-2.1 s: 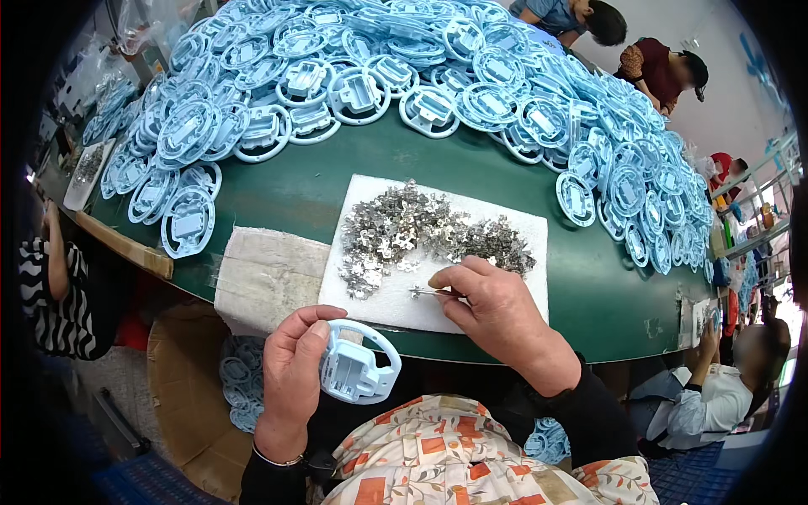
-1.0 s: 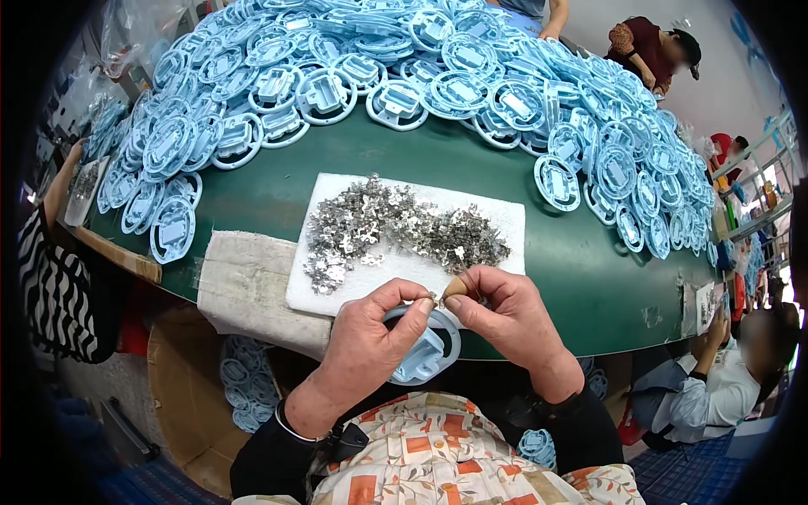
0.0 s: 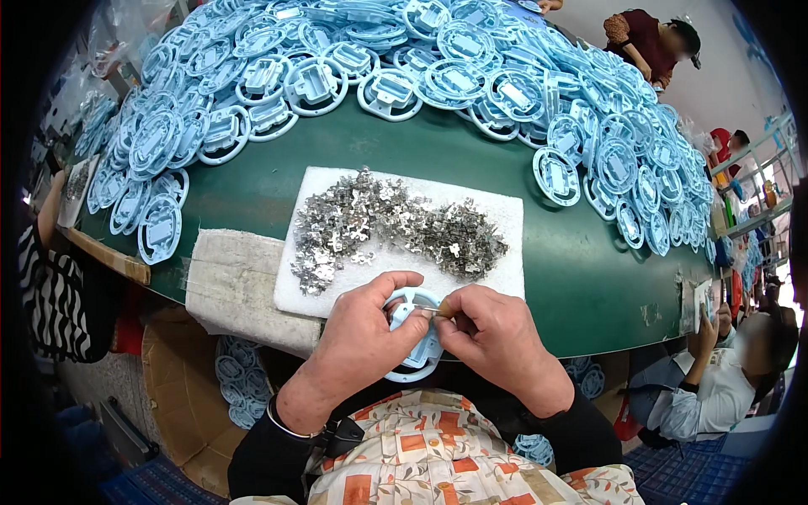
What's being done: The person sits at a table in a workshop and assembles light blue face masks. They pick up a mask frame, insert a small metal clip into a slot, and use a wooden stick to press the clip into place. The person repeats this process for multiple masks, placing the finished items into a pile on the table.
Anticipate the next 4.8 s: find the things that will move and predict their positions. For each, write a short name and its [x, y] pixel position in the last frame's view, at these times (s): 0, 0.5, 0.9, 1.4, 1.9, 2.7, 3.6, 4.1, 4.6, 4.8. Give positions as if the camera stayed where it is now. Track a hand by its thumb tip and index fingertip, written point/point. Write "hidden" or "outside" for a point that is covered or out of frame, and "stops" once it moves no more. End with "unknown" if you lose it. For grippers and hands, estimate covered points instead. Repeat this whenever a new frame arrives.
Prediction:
light blue round plastic frame: [412, 335] [416, 335] [414, 335] [414, 334] [417, 336] [411, 335] [426, 321] stops
thin stick tool: [432, 311] hidden hidden hidden [478, 307] [468, 334] hidden hidden hidden hidden
left hand: [412, 306]/[418, 286] [408, 293]/[414, 286] [407, 289]/[414, 282] [407, 288]/[414, 279] [406, 288]/[423, 278] [414, 318]/[450, 295] [413, 306]/[408, 273] [416, 306]/[411, 273] [415, 308]/[412, 274] [414, 298]/[410, 267]
right hand: [440, 324]/[448, 314] [464, 340]/[441, 308] [464, 341]/[440, 315] [460, 337]/[438, 316] [465, 328]/[461, 297] [466, 349]/[451, 316] [471, 334]/[464, 308] [468, 329]/[453, 307] [474, 337]/[465, 316] [473, 331]/[464, 317]

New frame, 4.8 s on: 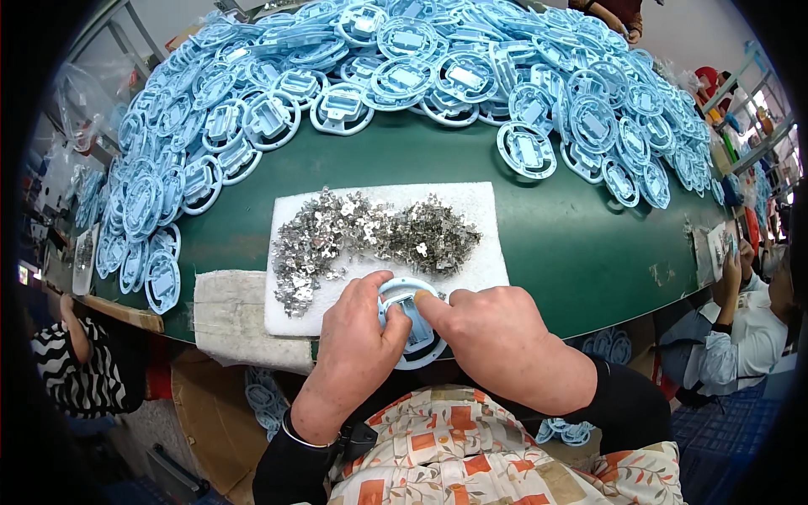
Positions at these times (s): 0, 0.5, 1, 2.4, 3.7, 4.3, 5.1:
light blue round plastic frame: [409, 323] [374, 334] [379, 333] hidden hidden hidden hidden
light blue round plastic frame: [270, 119] [270, 119] [270, 119] [270, 119] [417, 241] [428, 371] [386, 370]
thin stick tool: hidden [432, 334] [411, 367] [556, 252] [532, 262] [501, 330] [350, 271]
left hand: [393, 305]/[386, 275] [362, 310]/[412, 294] [370, 307]/[416, 291] [196, 372]/[193, 362] [413, 276]/[412, 131] [400, 348]/[412, 332] [376, 338]/[393, 332]
right hand: [457, 328]/[444, 315] [432, 352]/[412, 304] [414, 375]/[394, 346] [550, 263]/[529, 273] [507, 272]/[495, 246] [483, 345]/[474, 336] [367, 277]/[367, 269]

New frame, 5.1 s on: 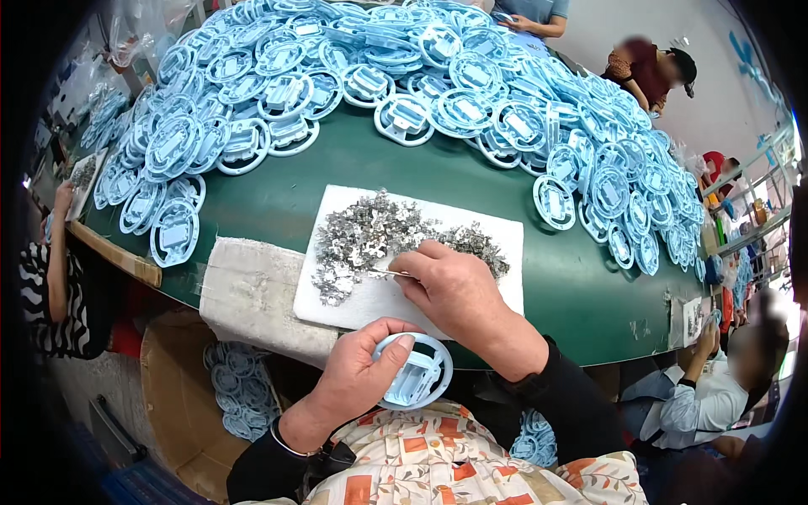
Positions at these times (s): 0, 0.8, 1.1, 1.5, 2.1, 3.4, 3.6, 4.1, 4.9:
light blue round plastic frame: [412, 371] [421, 361] [423, 345] [447, 301] [449, 336] stops
thin stick tool: [391, 273] [455, 297] [509, 304] [507, 317] [529, 324] hidden hidden hidden [465, 315]
small metal clip: hidden [435, 321] [478, 323] [479, 337] [501, 325] hidden hidden hidden hidden
left hand: [407, 340]/[418, 337] [427, 323]/[424, 318] [414, 306]/[425, 295] [411, 299]/[404, 278] [445, 342]/[438, 300] [447, 329]/[433, 299] stops
right hand: [407, 281]/[408, 274] [450, 327]/[450, 321] [482, 329]/[481, 324] [484, 343]/[477, 339] [506, 333]/[507, 329] [485, 339]/[477, 313] [489, 343]/[474, 312] [494, 337]/[472, 315] [505, 339]/[487, 319]

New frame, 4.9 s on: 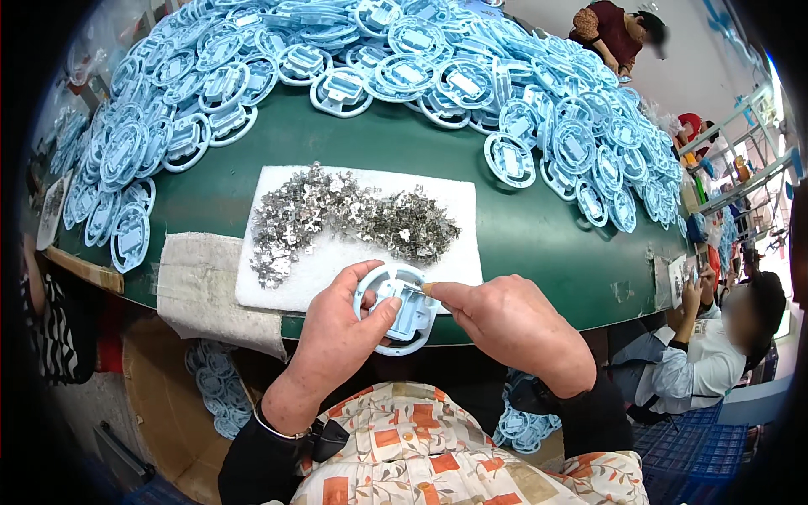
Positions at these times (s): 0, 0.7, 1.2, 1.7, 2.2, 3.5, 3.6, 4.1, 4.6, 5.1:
light blue round plastic frame: [396, 309] [422, 337] [364, 323] [416, 324] [371, 335] [392, 306] [391, 306] [393, 307] [404, 331] [351, 317]
thin stick tool: [414, 288] [468, 274] [394, 344] [409, 315] [425, 284] [430, 289] [427, 289] [430, 291] [454, 292] [440, 292]
left hand: [397, 305]/[380, 271] [392, 313]/[411, 278] [383, 324]/[391, 271] [381, 325]/[383, 283] [362, 296]/[371, 291] [387, 297]/[372, 262] [388, 298]/[373, 262] [390, 300]/[375, 265] [402, 326]/[401, 275] [336, 280]/[387, 275]
right hand: [461, 311]/[440, 290] [453, 306]/[435, 295] [402, 347]/[387, 312] [439, 369]/[436, 335] [430, 291]/[429, 279] [429, 297]/[435, 289] [426, 298]/[431, 290] [434, 300]/[435, 284] [429, 309]/[417, 306] [409, 309]/[403, 280]

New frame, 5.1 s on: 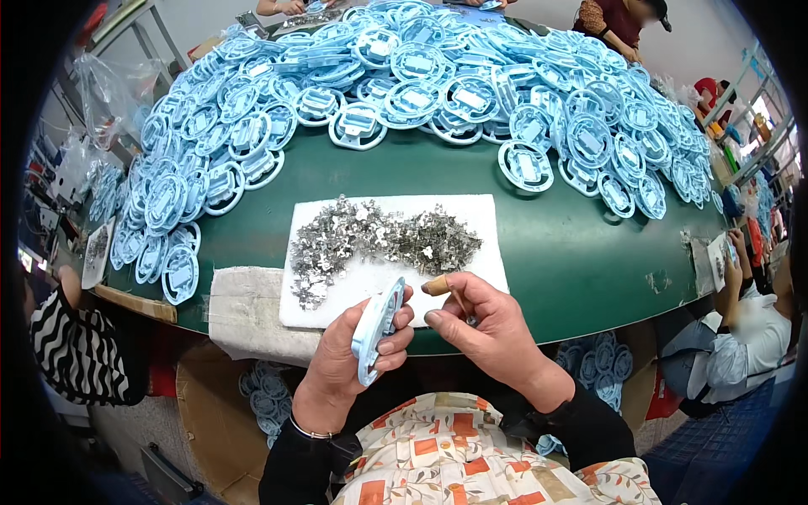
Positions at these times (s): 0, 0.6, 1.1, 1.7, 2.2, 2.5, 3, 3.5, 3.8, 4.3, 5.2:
light blue round plastic frame: [380, 331] [383, 340] [393, 386] [367, 379] [365, 377] [366, 381] [379, 376] [403, 337] [408, 331] stops
thin stick tool: [460, 302] [440, 311] [409, 285] [373, 291] [369, 292] [353, 299] [396, 294] [462, 284] [432, 306] [412, 324] hidden
small metal clip: hidden hidden hidden [358, 299] [358, 299] [362, 303] [370, 313] [430, 299] [410, 310] hidden hidden
left hand: [363, 298]/[411, 291] [373, 311]/[413, 315] [371, 365]/[391, 336] [350, 366]/[362, 333] [347, 346]/[362, 331] [349, 343]/[366, 339] [367, 317]/[384, 322] [385, 306]/[400, 296] [392, 297]/[401, 289] stops
right hand: [431, 320]/[425, 293] [410, 315]/[422, 302] [397, 304]/[395, 291] [374, 302]/[369, 291] [381, 297]/[383, 286] [372, 304]/[370, 292] [384, 313]/[387, 304] [436, 298]/[439, 301] [423, 315]/[429, 308] [425, 325]/[420, 313] [459, 334]/[424, 306]

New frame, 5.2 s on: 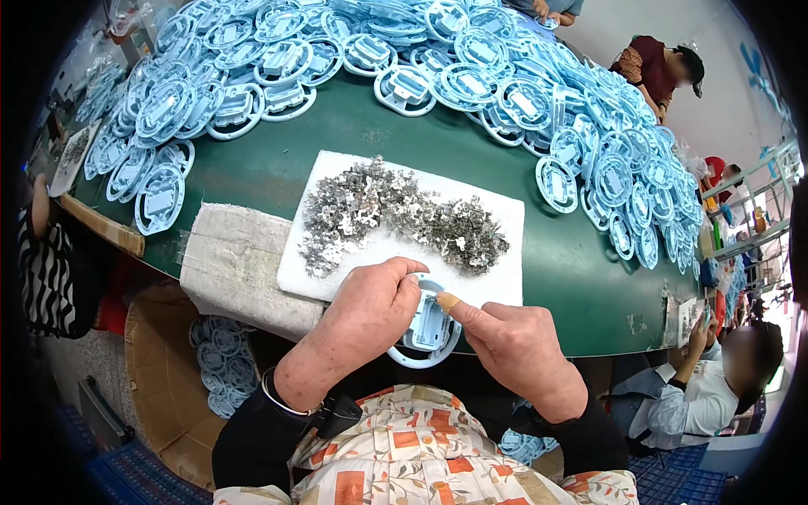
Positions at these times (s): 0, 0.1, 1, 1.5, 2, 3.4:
light blue round plastic frame: [423, 322] [423, 322] [424, 320] [457, 357] [421, 339] hidden
left hand: [412, 277]/[416, 271] [412, 278]/[416, 271] [408, 278]/[418, 273] [433, 331]/[450, 296] [437, 342]/[470, 319] [542, 146]/[567, 102]
right hand: [470, 333]/[446, 298] [471, 332]/[446, 299] [473, 323]/[468, 302] [486, 316]/[467, 318] [449, 331]/[464, 297] [506, 318]/[498, 317]

